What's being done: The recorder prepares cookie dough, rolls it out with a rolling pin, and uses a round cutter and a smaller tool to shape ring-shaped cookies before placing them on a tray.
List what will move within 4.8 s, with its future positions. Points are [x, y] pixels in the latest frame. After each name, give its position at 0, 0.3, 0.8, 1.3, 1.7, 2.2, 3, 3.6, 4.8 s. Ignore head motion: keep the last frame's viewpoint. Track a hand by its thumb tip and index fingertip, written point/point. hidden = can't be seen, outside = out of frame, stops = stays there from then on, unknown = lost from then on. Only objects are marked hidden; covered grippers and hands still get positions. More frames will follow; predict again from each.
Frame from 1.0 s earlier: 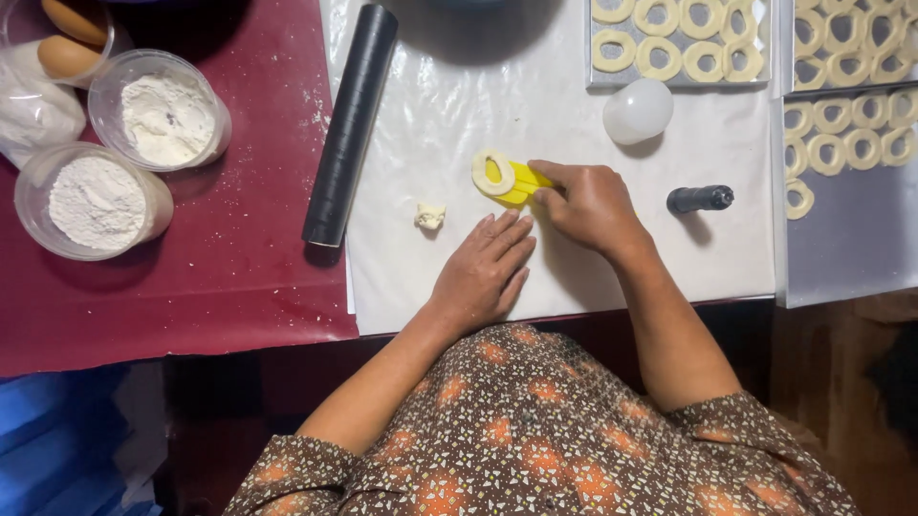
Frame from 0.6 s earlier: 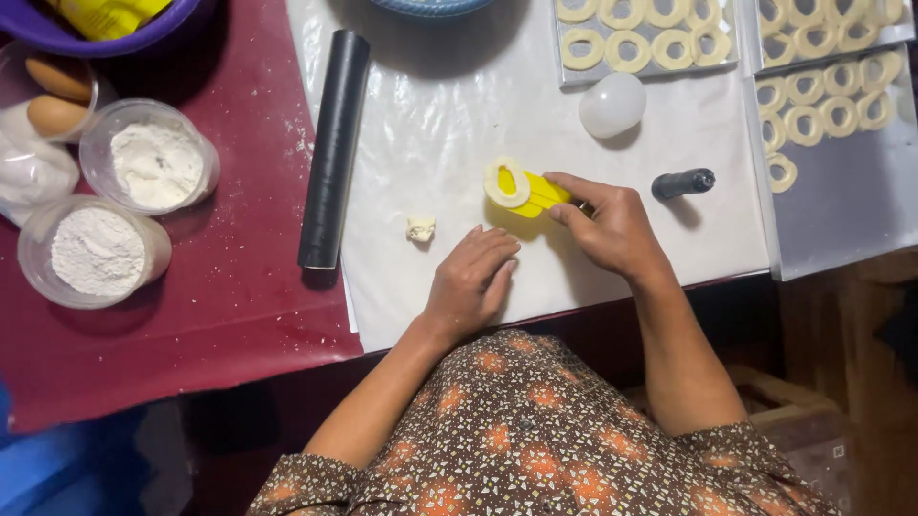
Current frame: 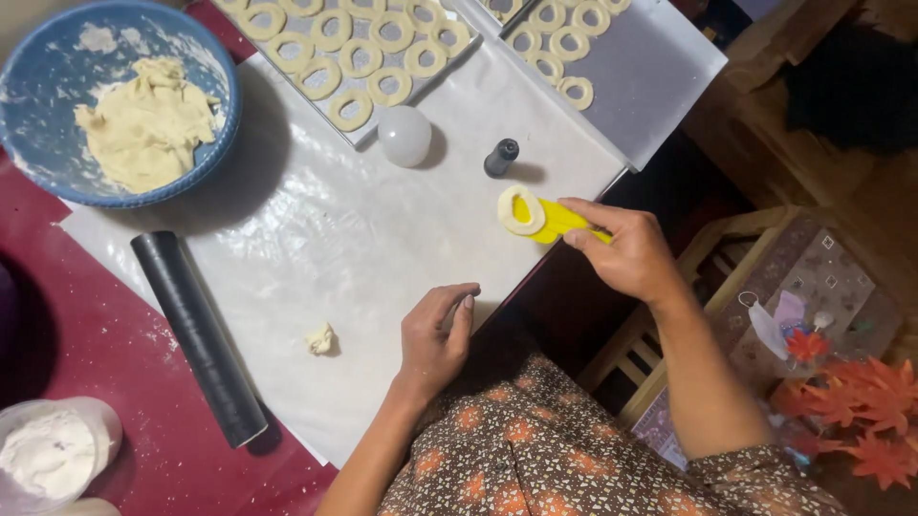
yellow plastic spatula: [564, 222] [639, 153] [639, 107] [614, 111] [611, 108] [609, 108] [616, 103] [644, 97] [623, 99]
ring-shaped dough cookie: [521, 211] [601, 133] [605, 109] [587, 116] [584, 113] [587, 112] [584, 111] [585, 112] [592, 113]
left hand: [466, 298]/[471, 286] [499, 284]/[507, 273] [553, 220]/[562, 208] [570, 192]/[582, 181] [583, 176]/[591, 163] [581, 184]/[586, 156] [582, 185]/[588, 163] [581, 164]/[591, 129] [583, 171]/[593, 140]
right hand: [569, 236]/[564, 202] [639, 169]/[643, 135] [655, 106]/[642, 93] [628, 100]/[614, 99] [631, 95]/[615, 98] [628, 102]/[616, 97] [643, 99]/[627, 89] [672, 96]/[660, 91] [642, 97]/[638, 80]

